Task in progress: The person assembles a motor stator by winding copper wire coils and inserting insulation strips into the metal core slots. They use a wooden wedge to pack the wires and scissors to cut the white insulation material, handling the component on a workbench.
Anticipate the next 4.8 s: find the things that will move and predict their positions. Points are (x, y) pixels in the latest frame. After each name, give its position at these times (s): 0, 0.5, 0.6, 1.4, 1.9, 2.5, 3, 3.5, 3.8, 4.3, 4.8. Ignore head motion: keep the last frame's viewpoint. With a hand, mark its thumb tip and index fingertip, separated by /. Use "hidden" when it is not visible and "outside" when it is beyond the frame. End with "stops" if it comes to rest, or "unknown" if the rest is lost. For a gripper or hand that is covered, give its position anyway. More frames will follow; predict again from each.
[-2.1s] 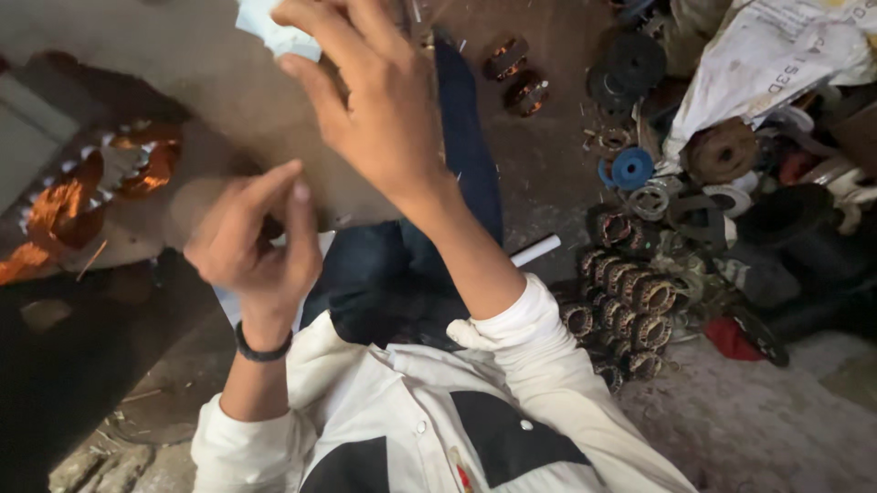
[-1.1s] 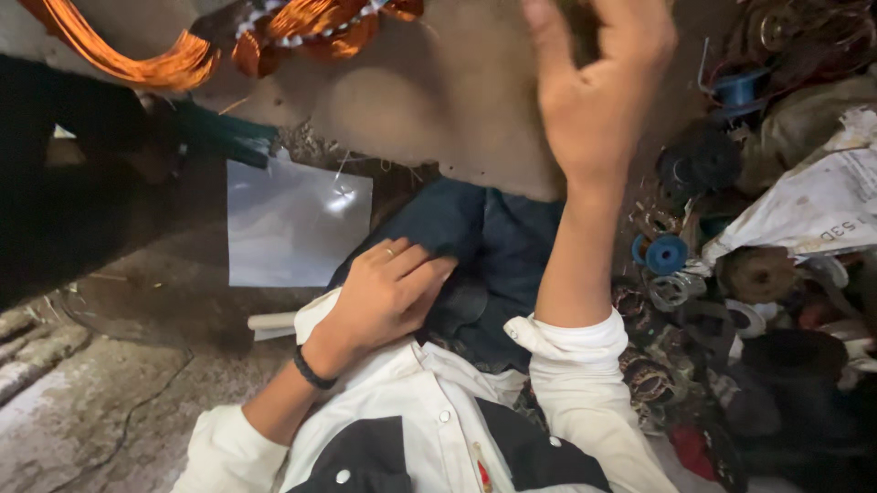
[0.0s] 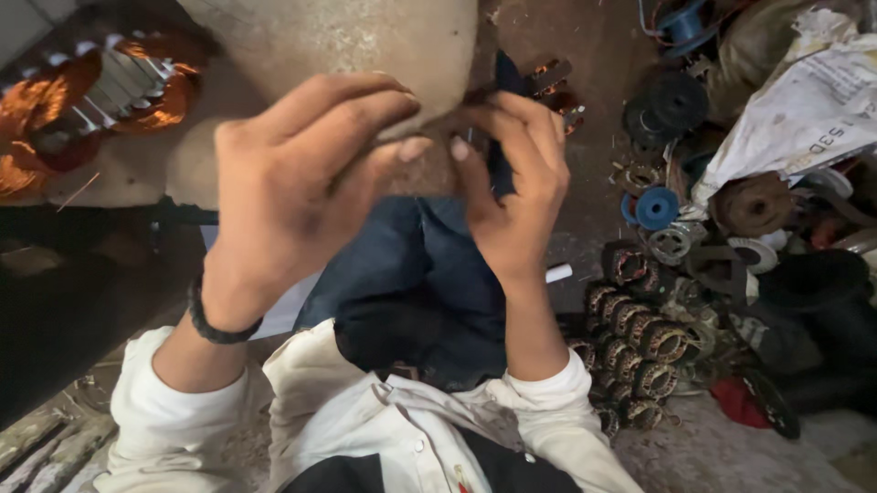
long white insulation strip: hidden (427, 137) (437, 162) (471, 235) (443, 174) (407, 159) (384, 139) (390, 149) (406, 155) (403, 150) (396, 145)
large metal scissors: hidden hidden hidden hidden hidden (582, 69) (426, 265) (411, 263) (411, 249) stops
brown workbench board: (363, 41) (360, 42) (362, 45) (351, 73) stops
left hand: (418, 144)/(399, 106) (406, 135)/(393, 105) (422, 144)/(405, 115) (461, 322)/(457, 270) (398, 250)/(428, 211) (350, 179)/(345, 149) (336, 174)/(318, 139) (336, 175)/(325, 141) (349, 179)/(341, 146) (347, 179)/(337, 147) (333, 179)/(319, 147)
right hand: (459, 142)/(471, 118) (422, 192)/(445, 126) (425, 216)/(451, 164) (493, 333)/(498, 333) unknown

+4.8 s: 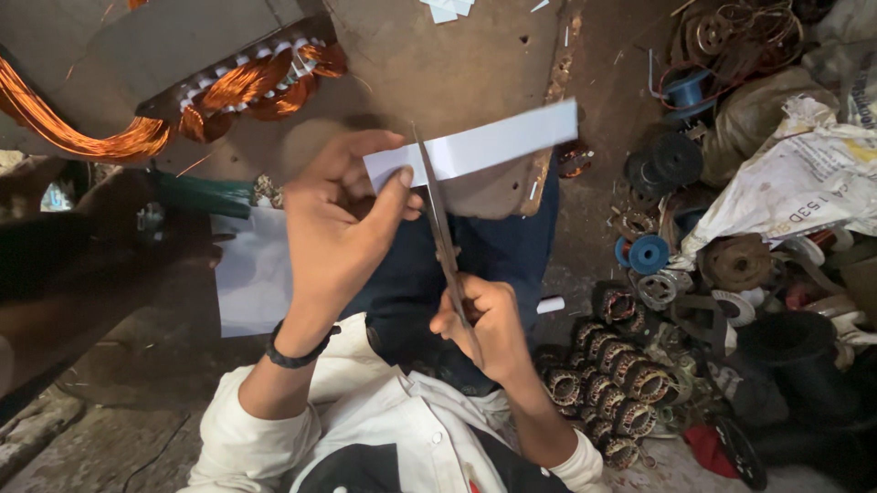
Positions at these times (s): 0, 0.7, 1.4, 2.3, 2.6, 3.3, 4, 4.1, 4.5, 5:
long white insulation strip: (480, 148) (523, 127) (597, 141) (562, 92) stops
large metal scissors: (445, 253) (647, 92) (690, 70) (731, 100) (606, 188) (446, 269) (443, 268) (441, 268) (446, 272) (445, 261)
small white insulation piece: hidden hidden (480, 168) (432, 184) (424, 184) (418, 174) (409, 193) (396, 193) (384, 184) (400, 182)
brown workbench board: (445, 82) (445, 82) (463, 75) (444, 85) stops
left hand: (406, 173)/(398, 143) (456, 197)/(464, 163) (473, 193)/(473, 171) (431, 185)/(438, 149) (421, 178)/(417, 138) (421, 191)/(416, 143) (409, 214)/(402, 164) (405, 216)/(397, 168) (385, 189)/(374, 156) (405, 184)/(405, 158)
right hand: (429, 318)/(450, 317) (596, 111)/(592, 113) (630, 103)/(636, 113) (642, 99)/(665, 84) (510, 292)/(519, 244) (415, 342)/(435, 316) (414, 327)/(443, 326) (422, 324)/(443, 330) (416, 345)/(441, 313) (412, 322)/(444, 317)

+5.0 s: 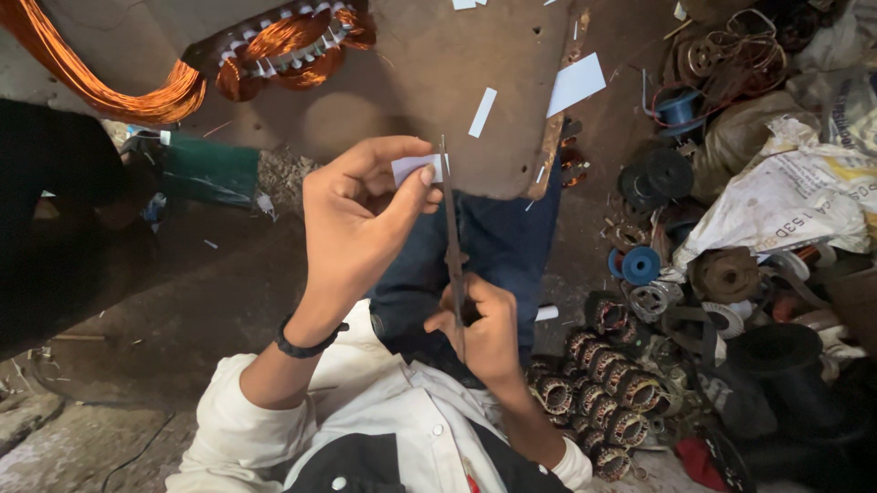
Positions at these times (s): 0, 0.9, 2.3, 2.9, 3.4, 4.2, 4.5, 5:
large metal scissors: (454, 255) (478, 85) (461, 251) (474, 245) (470, 246) (466, 250) stops
small white insulation piece: (419, 170) (404, 169) (441, 155) (265, 41) (252, 31) (370, 220) (443, 156) (448, 159)
left hand: (424, 172)/(426, 147) (404, 176)/(393, 143) (444, 173)/(440, 129) (255, 83)/(246, 51) (218, 8)/outside (358, 201)/(320, 185) (434, 156)/(428, 136) (449, 160)/(454, 139)
right hand: (419, 314)/(450, 310) (515, 158)/(510, 92) (445, 306)/(448, 305) (445, 299)/(451, 304) (441, 298)/(448, 304) (435, 313)/(441, 311) (433, 314)/(445, 301) (432, 307)/(453, 301)

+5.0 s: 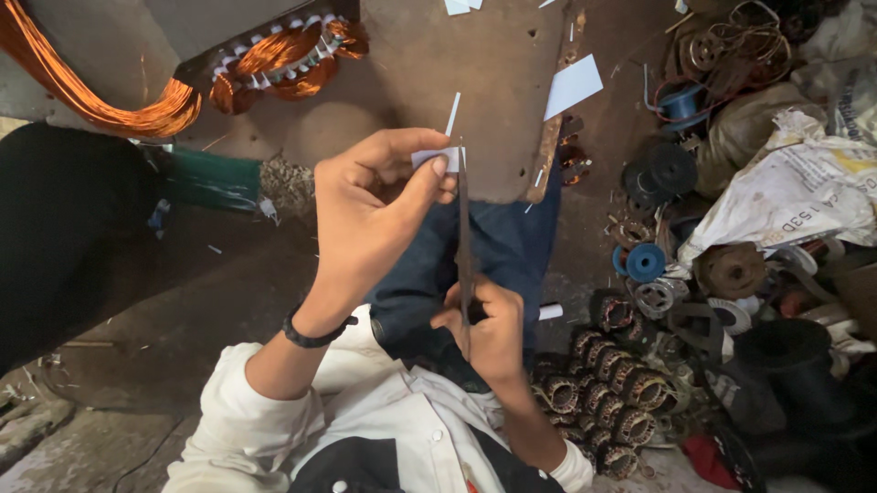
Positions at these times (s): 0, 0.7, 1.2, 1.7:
large metal scissors: (465, 255) (467, 254) (510, 253) (519, 248)
small white insulation piece: (437, 160) (436, 161) (492, 15) hidden
left hand: (438, 161)/(443, 140) (440, 158)/(445, 138) (490, 16)/(490, 5) (469, 53)/(467, 9)
right hand: (428, 308)/(449, 302) (451, 302)/(454, 305) (481, 300)/(481, 305) (484, 292)/(486, 301)

